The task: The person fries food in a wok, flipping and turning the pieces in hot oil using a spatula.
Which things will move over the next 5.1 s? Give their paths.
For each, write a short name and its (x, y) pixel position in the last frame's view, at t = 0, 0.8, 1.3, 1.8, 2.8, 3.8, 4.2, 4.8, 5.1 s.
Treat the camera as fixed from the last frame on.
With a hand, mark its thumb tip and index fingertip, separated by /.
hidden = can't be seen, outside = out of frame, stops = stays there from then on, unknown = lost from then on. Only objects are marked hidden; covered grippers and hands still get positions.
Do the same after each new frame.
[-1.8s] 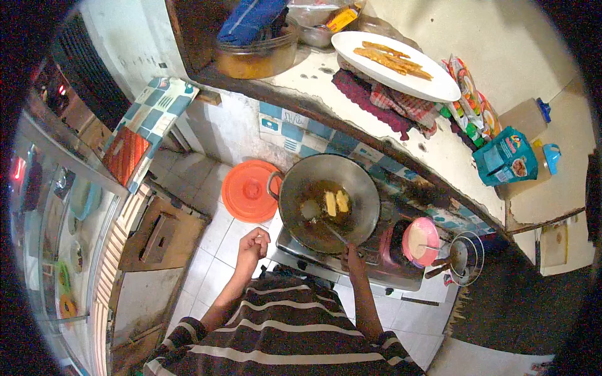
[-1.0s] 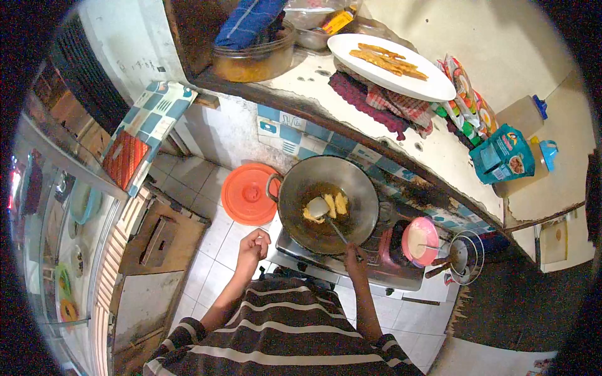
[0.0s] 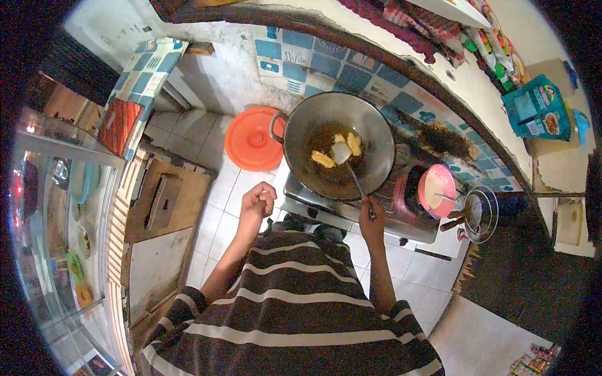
metal spatula: (352, 174) (342, 175) (341, 174) (368, 171) (364, 172) (356, 158) (349, 158) (384, 168) (374, 174)
battered fritter: (340, 141) (342, 146) (342, 146) (342, 146) (342, 146) (342, 146) (321, 132) (323, 146) (323, 146)
right hand: (363, 201)/(366, 199) (369, 194)/(367, 208) (366, 192)/(363, 205) (376, 198)/(376, 196) (368, 196)/(372, 193) (368, 180)/(368, 180) (362, 181)/(362, 178) (385, 191)/(388, 187) (376, 193)/(380, 189)

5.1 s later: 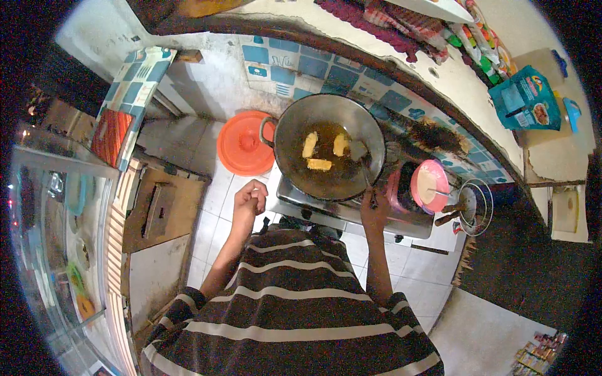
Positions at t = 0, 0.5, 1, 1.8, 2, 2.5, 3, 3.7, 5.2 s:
metal spatula: (365, 173) (358, 166) (352, 165) (341, 161) (345, 161) (337, 167) (350, 165) (364, 169) (346, 177)
battered fritter: (319, 164) (319, 164) (319, 164) (319, 164) (319, 164) (319, 164) (319, 164) (341, 154) (322, 162)
battered fritter: (340, 145) (340, 145) (340, 145) (308, 140) (312, 144) (313, 141) (324, 139) (330, 135) (330, 135)
right hand: (368, 192)/(372, 188) (365, 189)/(368, 185) (364, 184)/(361, 187) (356, 182)/(355, 182) (354, 184)/(357, 181) (346, 191)/(349, 186) (354, 191)/(360, 186) (370, 188)/(376, 185) (357, 201)/(360, 197)

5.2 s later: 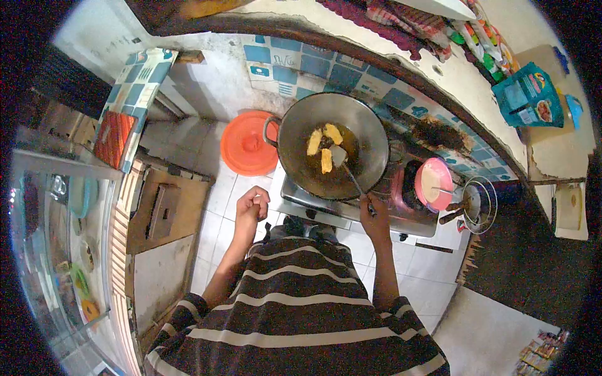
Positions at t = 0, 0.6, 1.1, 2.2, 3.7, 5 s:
metal spatula: (351, 176) (350, 177) (356, 178) (364, 175) (376, 173) (370, 181)
battered fritter: (326, 161) (347, 165) stops
left hand: (260, 211)/(266, 202) (275, 227)/(281, 215) (296, 232)/(302, 222) (300, 205)/(308, 195) (305, 225)/(313, 214) (291, 221)/(300, 210)
right hand: (362, 200)/(365, 196) (364, 197)/(365, 194) (369, 200)/(369, 193) (376, 193)/(376, 192) (385, 197)/(385, 194) (377, 202)/(379, 202)

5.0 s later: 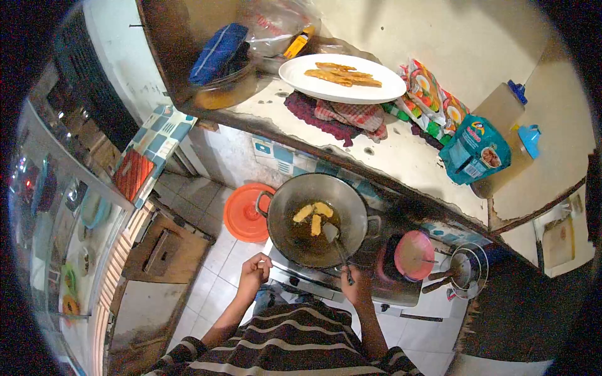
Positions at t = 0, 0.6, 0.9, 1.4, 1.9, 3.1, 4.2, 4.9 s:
metal spatula: (340, 251) (343, 255) (342, 258) (339, 256) (334, 255) (330, 258) (334, 252) (342, 239)
left hand: (263, 274)/(271, 266) (273, 289)/(279, 281) (273, 293)/(280, 284) (259, 284)/(265, 276) (243, 261)/(248, 258) (243, 265)/(249, 258) (253, 246)/(259, 239) (249, 241)/(254, 235)
right hand: (345, 269)/(349, 270) (348, 272)/(352, 272) (346, 275)/(351, 271) (341, 273)/(346, 270) (334, 276)/(338, 274) (336, 268)/(339, 264) (343, 253)/(346, 252) (345, 241)/(347, 243)

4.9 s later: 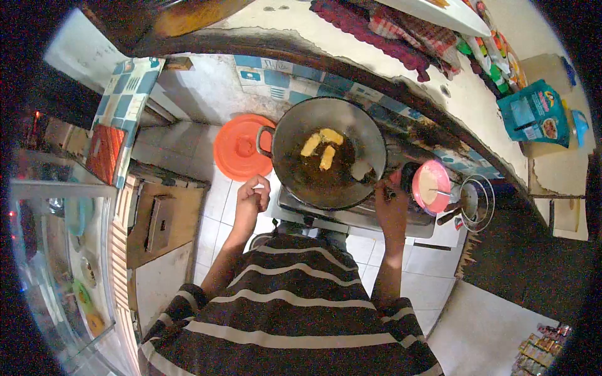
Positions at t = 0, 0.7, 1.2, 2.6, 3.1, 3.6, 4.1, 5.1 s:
metal spatula: (373, 181) (373, 185) (374, 196) (367, 194) (370, 193) (367, 195) (367, 197) (358, 188)
left hand: (261, 199)/(267, 191) (261, 204)/(267, 194) (263, 214)/(268, 204) (278, 196)/(282, 195) (280, 201)/(287, 191) (276, 203)/(284, 194) (281, 203)/(289, 194) (272, 203)/(279, 192)
right hand: (379, 185)/(380, 186) (376, 187)/(379, 187) (374, 200)/(379, 198) (375, 201)/(377, 198) (375, 199)/(377, 198) (371, 201)/(373, 200) (373, 205)/(378, 201) (369, 190)/(372, 188)

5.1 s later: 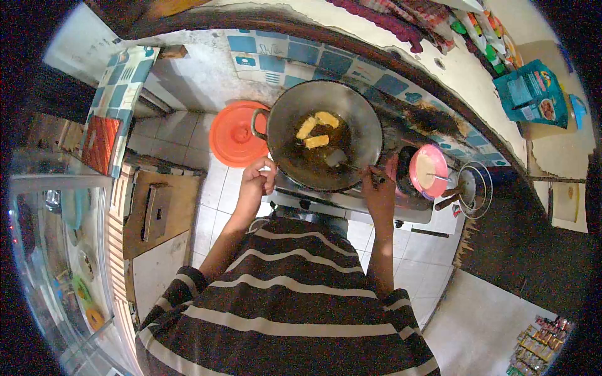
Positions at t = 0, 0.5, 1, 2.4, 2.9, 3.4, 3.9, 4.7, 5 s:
metal spatula: (355, 168) (352, 169) (356, 178) (351, 161) (355, 160) (362, 153) (374, 159) (366, 159) (371, 157)
left hand: (267, 184)/(274, 171) (265, 183)/(272, 171) (270, 182)/(278, 172) (257, 185)/(263, 175) (259, 194)/(264, 183) (273, 226)/(275, 215) (294, 231)/(297, 220) stops
right hand: (366, 170)/(368, 169) (364, 173)/(368, 171) (368, 180)/(370, 180) (357, 161)/(361, 163) (362, 163)/(365, 162) (369, 155)/(369, 154) (384, 161)/(382, 161) (370, 157)/(370, 160) (377, 155)/(374, 154)

